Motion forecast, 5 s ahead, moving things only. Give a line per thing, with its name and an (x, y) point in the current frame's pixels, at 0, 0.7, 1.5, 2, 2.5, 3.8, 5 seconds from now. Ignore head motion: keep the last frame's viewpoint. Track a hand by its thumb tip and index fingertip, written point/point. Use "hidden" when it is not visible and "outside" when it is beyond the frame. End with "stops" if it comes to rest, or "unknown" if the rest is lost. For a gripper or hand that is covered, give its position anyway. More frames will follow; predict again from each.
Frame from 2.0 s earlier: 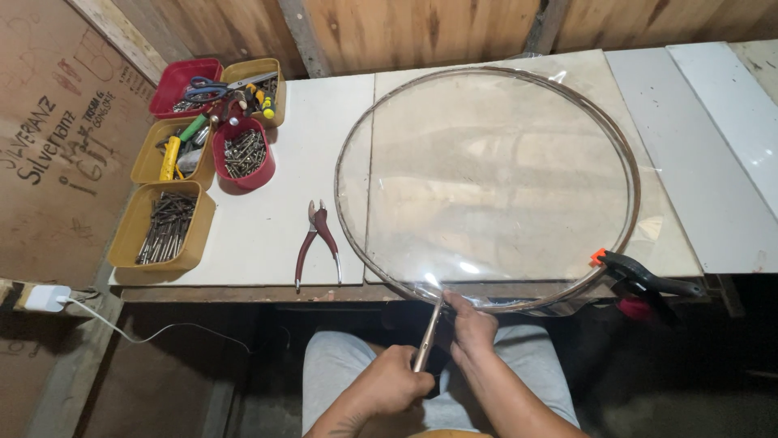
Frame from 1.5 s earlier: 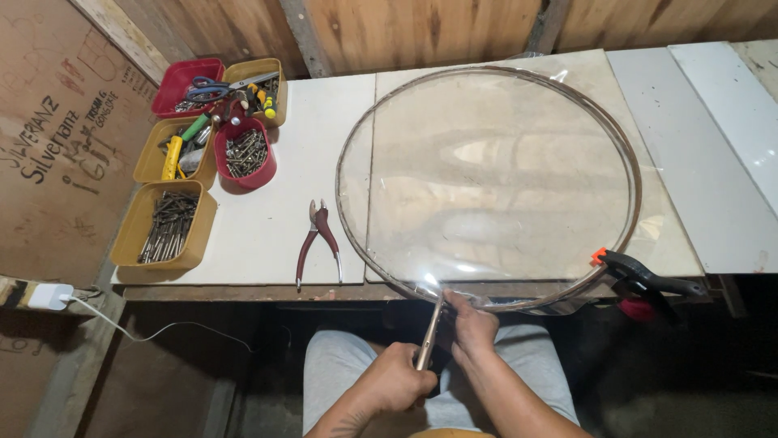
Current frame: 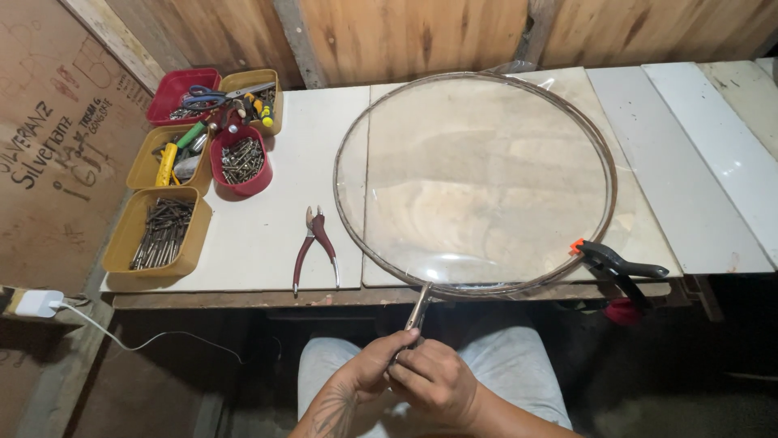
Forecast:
silver locking pliers: (411, 327) (416, 331) (411, 327) (413, 326) (414, 327) (427, 320) (427, 325)
red-handled pliers: (316, 243) (316, 243) (316, 243) (316, 243) (316, 243) (316, 243) (382, 332)
left hand: (416, 329)/(415, 349) (426, 345)/(419, 351) (416, 343)/(414, 349) (419, 341)/(416, 346) (414, 345)/(414, 349) (411, 303)/(408, 323) (387, 363)/(384, 368)
right hand: (390, 376)/(391, 368) (448, 311)/(443, 285) (447, 296)/(444, 279) (445, 294)/(445, 279) (446, 295)/(445, 280) (392, 373)/(380, 358) (391, 362)/(407, 371)

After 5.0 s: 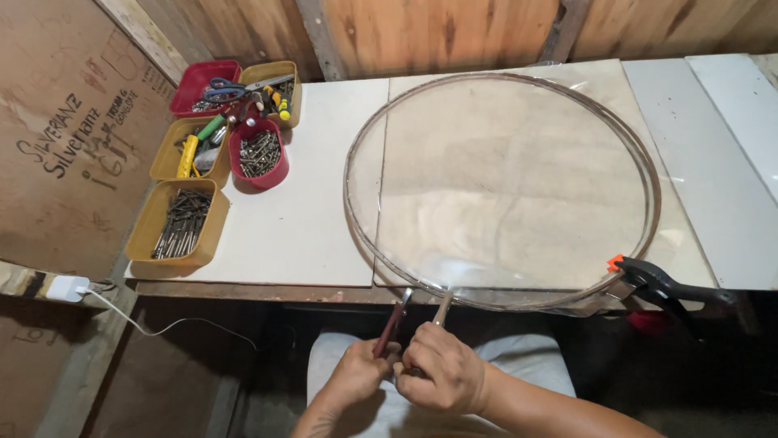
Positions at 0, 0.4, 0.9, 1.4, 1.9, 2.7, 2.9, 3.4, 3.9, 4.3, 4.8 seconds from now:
metal hoop with clear plastic film and attached clamp: (500, 190) (497, 195) (491, 209) (495, 213) (494, 213) (494, 212) (493, 210) (491, 210) (489, 208) (498, 202) (512, 201)
silver locking pliers: (434, 330) (442, 341) (456, 372) (450, 367) (443, 359) (433, 353) (430, 351) (428, 351) (426, 351) (432, 344) (440, 344)
red-handled pliers: (390, 331) (390, 331) (391, 340) (391, 342) (394, 341) (390, 338) (395, 342) (400, 343) (396, 341) (399, 336) (390, 335)
left hand: (395, 362)/(391, 367) (393, 361)/(410, 342) (396, 354)/(396, 328) (405, 346)/(400, 355) (401, 354)/(406, 350) (393, 366)/(404, 353) (398, 363)/(412, 340) (400, 369)/(415, 336) (391, 365)/(403, 356) (400, 360)/(412, 346) (382, 373)/(392, 369)
right hand: (395, 366)/(412, 375) (397, 387)/(422, 399) (432, 433)/outside (421, 435)/(433, 435) (392, 429)/(427, 432) (383, 416)/(413, 419) (382, 411)/(413, 423) (381, 405)/(409, 425) (379, 407)/(405, 418) (382, 393)/(406, 410) (397, 384)/(424, 404)

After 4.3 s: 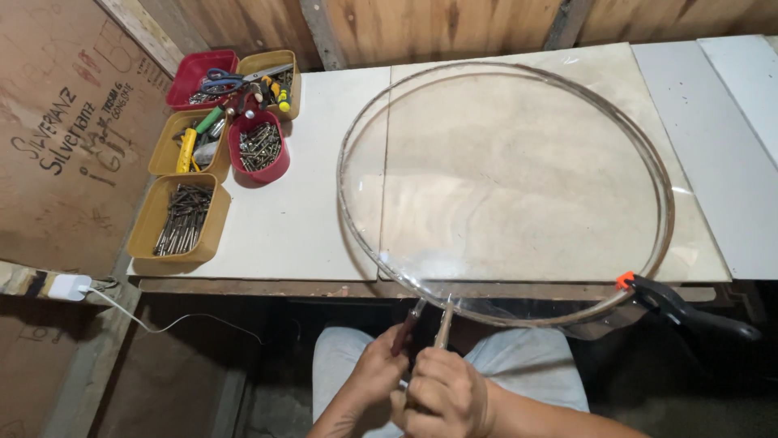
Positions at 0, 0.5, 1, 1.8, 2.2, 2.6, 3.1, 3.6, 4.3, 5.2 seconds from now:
metal hoop with clear plastic film and attached clamp: (504, 192) (518, 191) (524, 191) (527, 192) (531, 193) (532, 192) (532, 190) (536, 191) (536, 192) (537, 198)
silver locking pliers: (440, 341) (447, 339) (447, 342) (453, 338) (453, 340) (452, 335) (449, 336) (451, 332) (452, 335) (461, 344)
red-handled pliers: (405, 331) (394, 330) (404, 329) (405, 324) (406, 322) (414, 326) (412, 322) (424, 324) (412, 321) (395, 311)
left hand: (406, 353)/(417, 340) (387, 367)/(397, 363) (401, 357)/(394, 361) (403, 356)/(397, 357) (401, 358)/(389, 355) (404, 356)/(410, 358) (402, 351)/(400, 359) (424, 358)/(419, 357) (401, 354)/(405, 354) (392, 335)/(392, 344)
right hand: (390, 391)/(415, 407) (404, 380)/(432, 399) (405, 386)/(429, 399) (411, 378)/(440, 398) (410, 385)/(428, 394) (409, 370)/(430, 388) (408, 378)/(426, 388) (415, 374)/(427, 385) (411, 367)/(430, 386) (419, 382)/(448, 399)

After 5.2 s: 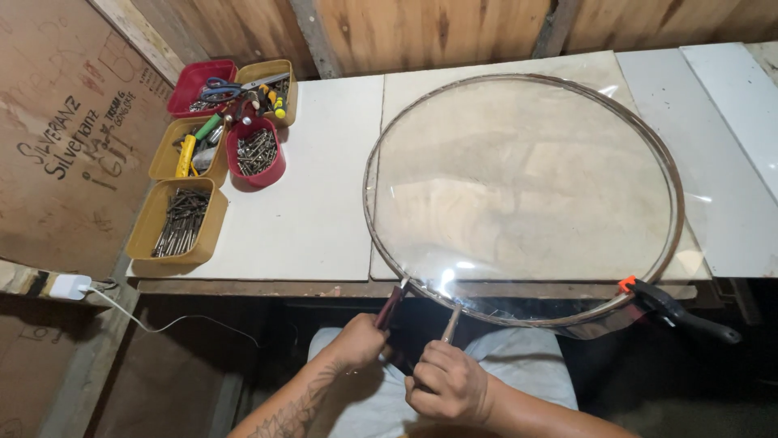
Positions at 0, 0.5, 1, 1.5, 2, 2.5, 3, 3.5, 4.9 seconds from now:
metal hoop with clear plastic film and attached clamp: (523, 200) (524, 198) (525, 197) (526, 197) (525, 199) (524, 201) (517, 205) (477, 179) (472, 168)
silver locking pliers: (446, 338) (443, 336) (442, 334) (447, 336) (449, 339) (452, 344) (443, 341) (422, 305) (352, 303)
red-handled pliers: (388, 311) (408, 324) (417, 328) (400, 318) (400, 316) (401, 319) (345, 309) (316, 240) (318, 235)
left hand: (384, 335)/(385, 343) (395, 354)/(396, 354) (399, 361)/(401, 364) (397, 361)/(390, 353) (395, 360)/(389, 348) (395, 349)/(392, 353) (330, 340)/(343, 327) (329, 264)/(311, 247) (349, 337)/(374, 304)
right hand: (405, 374)/(433, 392) (403, 371)/(423, 387) (402, 369)/(421, 385) (405, 370)/(430, 387) (412, 371)/(437, 392) (413, 382)/(438, 399) (400, 382)/(431, 399) (384, 353)/(389, 347) (499, 282)/(503, 284)

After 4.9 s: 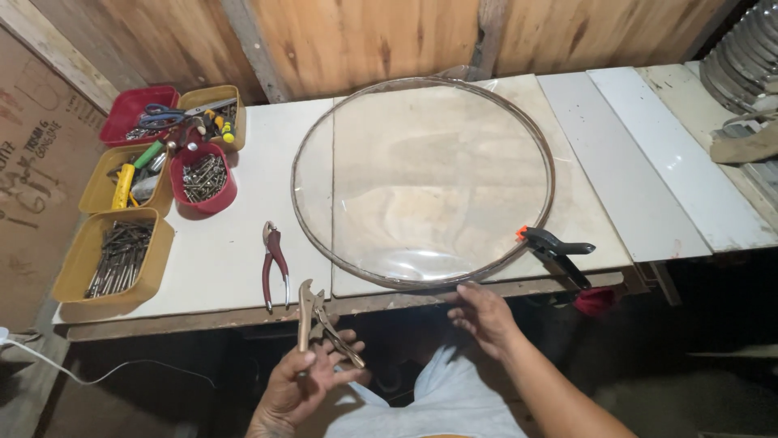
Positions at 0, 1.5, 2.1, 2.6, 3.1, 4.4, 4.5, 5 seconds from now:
silver locking pliers: (316, 324) (411, 325) (413, 324) (390, 345) (386, 351) stops
left hand: (315, 358)/(339, 322) (415, 370)/(425, 325) (416, 364)/(428, 334) (394, 386)/(407, 354) (385, 397)/(397, 339) (389, 388)/(400, 369) (388, 388)/(400, 367) (388, 385)/(403, 350)
right hand: (457, 287)/(461, 290) (418, 268)/(433, 282) (417, 268)/(439, 280) (411, 298)/(412, 307) (407, 299)/(411, 320) stops

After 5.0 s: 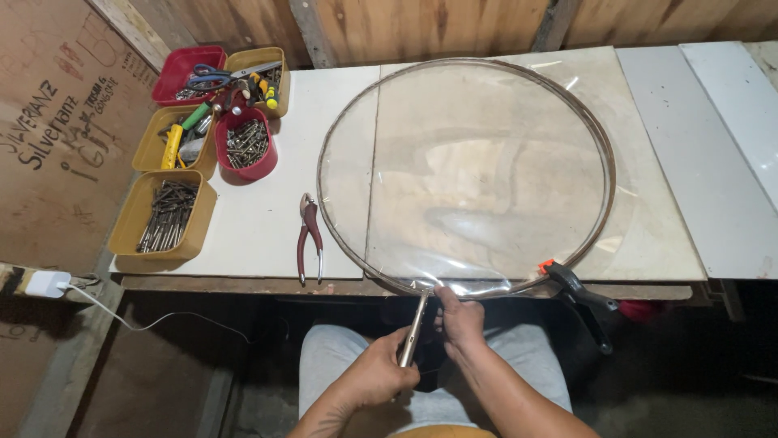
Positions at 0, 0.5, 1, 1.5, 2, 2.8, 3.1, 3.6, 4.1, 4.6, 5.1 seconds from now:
metal hoop with clear plastic film and attached clamp: (466, 176) (466, 178) (465, 179) (466, 182) (462, 182) (462, 187) (467, 191) stops
red-handled pliers: (310, 231) (310, 231) (310, 231) (310, 231) (310, 230) (363, 321) (363, 321) (361, 323) (363, 324) (365, 328) (377, 333)
left hand: (414, 372)/(432, 338) (412, 371)/(432, 344) (418, 366)/(414, 365) (418, 338)/(398, 357) (333, 255)/(304, 229) (364, 360)/(385, 328) (370, 351)/(386, 323) (360, 357)/(372, 353) (368, 356)/(387, 338) (362, 362)/(379, 358) (373, 366)/(397, 343)
right hand: (436, 285)/(443, 304) (436, 286)/(445, 307) (440, 350)/(444, 345) (376, 424)/(357, 397) (382, 374)/(386, 389) (376, 385)/(388, 399) (369, 395)/(378, 411) (376, 404)/(409, 414) (368, 406)/(384, 421) (364, 402)/(383, 419) (363, 404)/(374, 417)

